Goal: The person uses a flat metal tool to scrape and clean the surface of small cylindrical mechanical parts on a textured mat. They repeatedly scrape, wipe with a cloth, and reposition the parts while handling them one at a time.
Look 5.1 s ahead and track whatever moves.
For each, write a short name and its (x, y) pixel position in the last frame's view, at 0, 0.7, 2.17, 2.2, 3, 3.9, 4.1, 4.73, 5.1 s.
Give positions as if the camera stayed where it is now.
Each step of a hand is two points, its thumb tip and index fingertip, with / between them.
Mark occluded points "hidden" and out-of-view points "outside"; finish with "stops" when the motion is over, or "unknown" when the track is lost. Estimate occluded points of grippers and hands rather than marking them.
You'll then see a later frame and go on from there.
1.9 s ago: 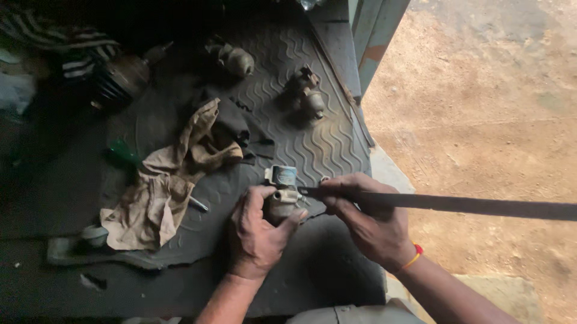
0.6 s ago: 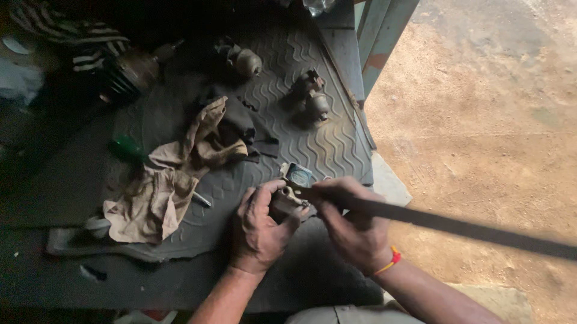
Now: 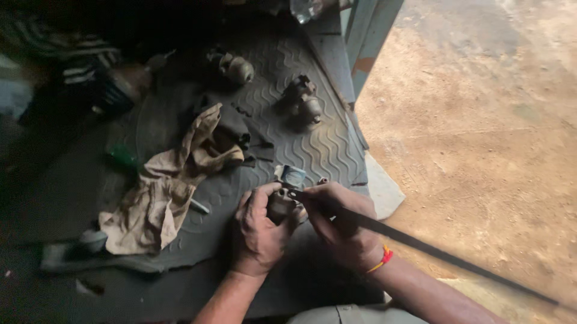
flat metal hacksaw blade: (419, 246) (404, 259) (359, 230) (351, 231) (341, 244) (292, 223) (274, 229) (303, 228) (314, 236)
cylindrical metal valve with blue bracket: (286, 193) (279, 182) (265, 169) (264, 167) (264, 166) (266, 161) (263, 161) (267, 159) (263, 165)
left hand: (304, 210)/(278, 185) (288, 207)/(269, 174) (265, 183)/(256, 158) (264, 183)/(256, 158) (256, 174)/(252, 157) (255, 176)/(252, 157) (253, 176)/(249, 156) (261, 175)/(254, 158) (269, 173)/(257, 136)
right hand: (309, 204)/(308, 193) (317, 211)/(318, 197) (284, 187)/(284, 174) (280, 186)/(280, 173) (281, 194)/(283, 183) (263, 175)/(264, 164) (259, 187)/(254, 171) (275, 191)/(276, 180) (275, 200)/(275, 186)

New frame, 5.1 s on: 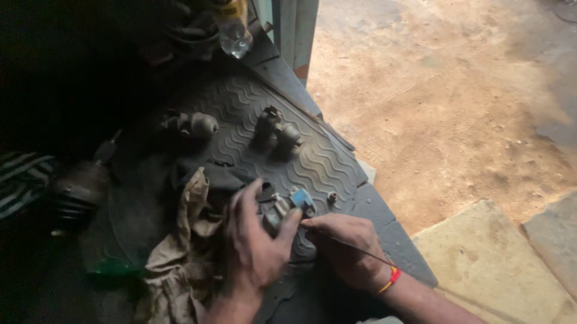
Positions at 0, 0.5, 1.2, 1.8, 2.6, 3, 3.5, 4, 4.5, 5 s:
flat metal hacksaw blade: (370, 255) (376, 286) (426, 270) (400, 284) (369, 221) (359, 201) (420, 234) (424, 238) stops
cylindrical metal valve with blue bracket: (287, 209) (300, 219) (276, 217) (272, 207) (254, 199) (278, 199) (279, 199) (281, 194) (284, 196) (288, 199)
left hand: (297, 214)/(266, 183) (298, 225)/(294, 196) (283, 224)/(262, 192) (289, 215)/(264, 182) (284, 210)/(253, 173) (300, 214)/(264, 171) (299, 214)/(265, 172) (304, 206)/(268, 168) (305, 210)/(272, 173) (308, 212)/(276, 176)
right hand: (313, 238)/(308, 224) (329, 253)/(317, 237) (402, 252)/(372, 201) (374, 271)/(337, 242) (328, 287)/(289, 272) (371, 215)/(357, 185) (312, 207)/(295, 191) (316, 203)/(307, 185) (318, 206)/(308, 198) (318, 210)/(306, 193)

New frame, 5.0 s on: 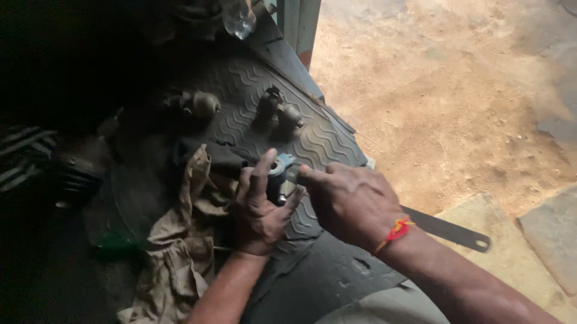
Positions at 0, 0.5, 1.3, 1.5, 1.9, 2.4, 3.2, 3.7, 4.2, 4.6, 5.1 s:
flat metal hacksaw blade: (417, 219) (420, 223) (404, 222) (414, 216) (401, 200) (415, 187) (419, 193) (417, 195) (417, 214) (452, 247) (414, 220)
cylindrical metal valve with blue bracket: (283, 178) (279, 175) (271, 171) (273, 171) (273, 172) (273, 173) (277, 174) (280, 178) (285, 176) stops
left hand: (304, 192)/(271, 155) (294, 195)/(267, 154) (297, 186)/(257, 142) (300, 189)/(256, 144) (302, 194)/(253, 142) (300, 191)/(252, 140) (295, 194)/(262, 144) (293, 201)/(268, 148) (301, 198)/(272, 149) (296, 201)/(274, 155) (283, 199)/(269, 174)
right hand: (313, 188)/(301, 172) (314, 198)/(297, 174) (304, 190)/(295, 183) (320, 186)/(312, 178) (311, 192)/(294, 180) (317, 179)/(307, 178) (319, 186)/(306, 182) (316, 193)/(310, 187) (311, 202)/(305, 194) (351, 213)/(338, 199) (326, 198)/(317, 183)

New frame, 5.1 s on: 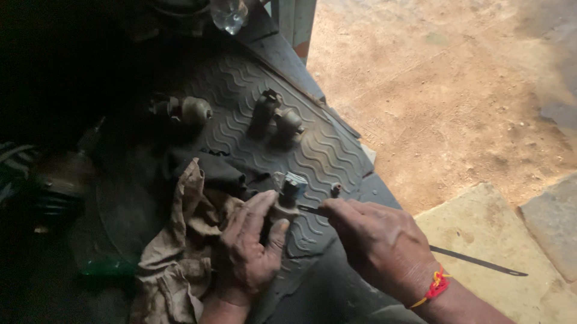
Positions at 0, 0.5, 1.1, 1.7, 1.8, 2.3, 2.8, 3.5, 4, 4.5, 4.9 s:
flat metal hacksaw blade: (436, 250) (429, 241) (439, 252) (423, 251) (428, 249) (417, 255) (411, 248) (408, 248) (423, 275) (453, 286) (441, 287)
cylindrical metal valve with blue bracket: (288, 198) (288, 193) (287, 191) (284, 196) (285, 191) (289, 198) (290, 199) (300, 200) (296, 203) (298, 202) (298, 210)
left hand: (286, 219)/(270, 191) (291, 222)/(269, 190) (285, 218)/(271, 192) (284, 218)/(267, 190) (286, 217)/(267, 191) (289, 221)/(268, 197) (291, 221)/(271, 201) (305, 227)/(284, 215) (300, 232)/(279, 216) (300, 231)/(277, 213) (307, 228)/(283, 193)
right hand: (335, 221)/(324, 204) (338, 229)/(316, 202) (345, 228)/(327, 204) (335, 226)/(317, 202) (336, 220)/(323, 200) (327, 230)/(308, 207) (326, 229)/(307, 200) (326, 235)/(296, 197) (335, 246)/(295, 208) (353, 254)/(318, 209) (356, 255)/(320, 208)

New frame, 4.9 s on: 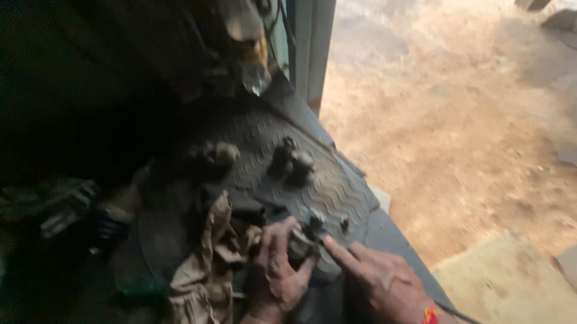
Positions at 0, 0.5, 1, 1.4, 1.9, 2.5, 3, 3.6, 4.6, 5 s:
flat metal hacksaw blade: (442, 307) (321, 241) (315, 251) (311, 249) (444, 296) (331, 232) (331, 231) (316, 211) (354, 215) (443, 273)
cylindrical metal valve with blue bracket: (307, 236) (238, 217) (231, 223) (225, 228) stops
cylindrical metal valve with rusty bracket: (296, 157) (296, 157) (298, 154) (296, 150) (304, 211) (306, 217) (305, 218) (308, 226) (303, 227) (306, 219)
left hand: (315, 253)/(292, 221) (247, 245)/(226, 217) (308, 164)/(266, 139) (308, 164)/(289, 139) (302, 234)/(289, 186) (313, 239)/(302, 193) (326, 236)/(300, 194) (331, 243)/(302, 207) (331, 248)/(303, 201) (333, 241)/(305, 198)
right hand: (362, 280)/(326, 235) (343, 266)/(327, 232) (345, 275)/(326, 243) (342, 276)/(325, 243) (344, 278)/(329, 243) (349, 256)/(337, 223) (340, 250)/(338, 221) (324, 223)/(336, 223) (354, 230)/(360, 212) (338, 231)/(335, 203)

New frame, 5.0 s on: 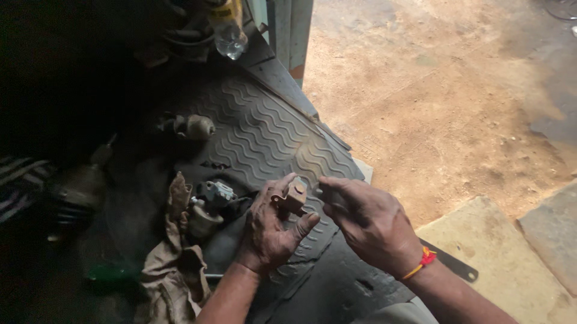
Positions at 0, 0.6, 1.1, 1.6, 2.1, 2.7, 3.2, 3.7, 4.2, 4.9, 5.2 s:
flat metal hacksaw blade: (433, 252) (351, 211) (392, 233) (385, 225) (490, 219) (479, 221) (482, 218) (360, 212) (463, 265) (455, 240) (444, 241)
cylindrical metal valve with rusty bracket: (291, 197) (304, 215) (340, 226) (342, 228) (318, 222) (306, 222) (304, 221) (348, 220) (342, 226) (339, 212) (338, 209)
left hand: (320, 218)/(292, 174) (311, 227)/(291, 178) (343, 222)/(335, 200) (324, 204)/(332, 217) (291, 204)/(312, 211) (294, 205)/(299, 203) (299, 206)/(287, 197) (330, 203)/(321, 201) (354, 227)/(334, 209) (348, 218)/(329, 205) (347, 216)/(329, 203)
right hand: (325, 209)/(322, 179) (363, 230)/(356, 210) (390, 244)/(381, 215) (401, 238)/(386, 221) (383, 223)/(363, 212) (372, 223)/(344, 212) (377, 223)/(351, 211) (391, 230)/(365, 209) (388, 229)/(373, 199) (393, 202)/(369, 171) (382, 208)/(354, 187)

